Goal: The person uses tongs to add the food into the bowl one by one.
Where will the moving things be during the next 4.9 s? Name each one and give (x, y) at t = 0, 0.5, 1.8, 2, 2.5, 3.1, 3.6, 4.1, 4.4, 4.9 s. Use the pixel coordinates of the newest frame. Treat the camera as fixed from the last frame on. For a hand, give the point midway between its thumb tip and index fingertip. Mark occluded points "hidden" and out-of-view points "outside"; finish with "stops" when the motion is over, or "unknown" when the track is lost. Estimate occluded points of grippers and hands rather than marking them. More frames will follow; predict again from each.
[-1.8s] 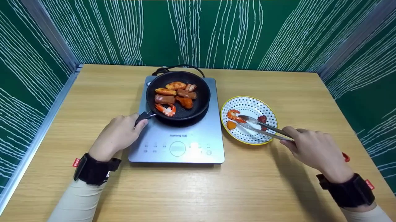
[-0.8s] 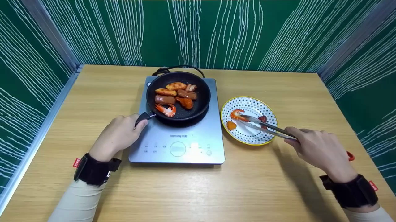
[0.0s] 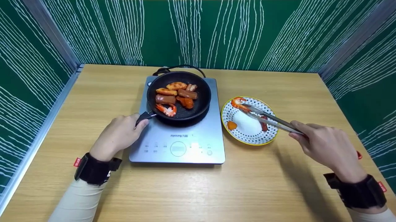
metal tongs with red handle: (286, 126) (277, 119) (226, 105) (224, 103) (225, 101) (218, 97) (220, 103) (252, 105) (272, 113) (277, 128)
orange and white shrimp: (239, 104) (228, 96) (182, 107) (181, 107) (180, 109) (183, 112) stops
right hand: (297, 130) (291, 122) (238, 109) (237, 108) (237, 107) (230, 101) (229, 106) (263, 109) (283, 117) (286, 129)

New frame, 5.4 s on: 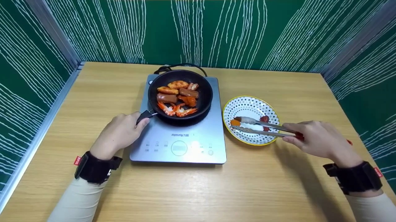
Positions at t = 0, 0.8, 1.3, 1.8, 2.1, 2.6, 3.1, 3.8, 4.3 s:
metal tongs with red handle: (280, 130) (281, 129) (280, 121) (264, 101) (251, 92) (243, 84) (233, 84) (222, 86) (250, 77)
small orange food chunk: (235, 123) (236, 118) (234, 109) (213, 94) (201, 91) (197, 89) (203, 92) (200, 98) (201, 99)
right hand: (289, 132) (291, 132) (290, 125) (278, 103) (268, 95) (253, 87) (252, 87) (246, 83) (264, 84)

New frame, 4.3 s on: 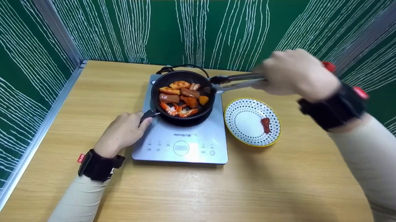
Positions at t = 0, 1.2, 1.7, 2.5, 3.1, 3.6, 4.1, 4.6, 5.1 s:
metal tongs with red handle: (254, 79) (318, 138) (309, 137) (304, 142) (303, 142) (302, 138) (300, 137) (298, 135) (289, 123)
dark red meat piece: (265, 125) (265, 125) (265, 125) (258, 123) (254, 122) (254, 118) (251, 116) (247, 113) (237, 102)
right hand: (267, 86) (329, 144) (318, 144) (316, 148) (316, 148) (315, 145) (312, 143) (310, 141) (301, 128)

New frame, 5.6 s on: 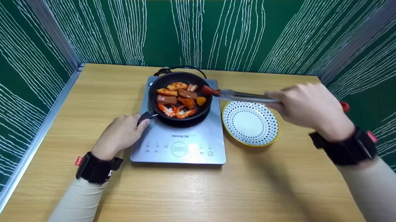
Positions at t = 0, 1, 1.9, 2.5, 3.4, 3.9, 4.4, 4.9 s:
metal tongs with red handle: (262, 99) (232, 85) (222, 83) (265, 102) (266, 118) (262, 121) stops
dark red meat piece: (209, 91) (200, 88) (199, 92) stops
right hand: (277, 104) (255, 86) (241, 86) (278, 106) (285, 121) (281, 125) stops

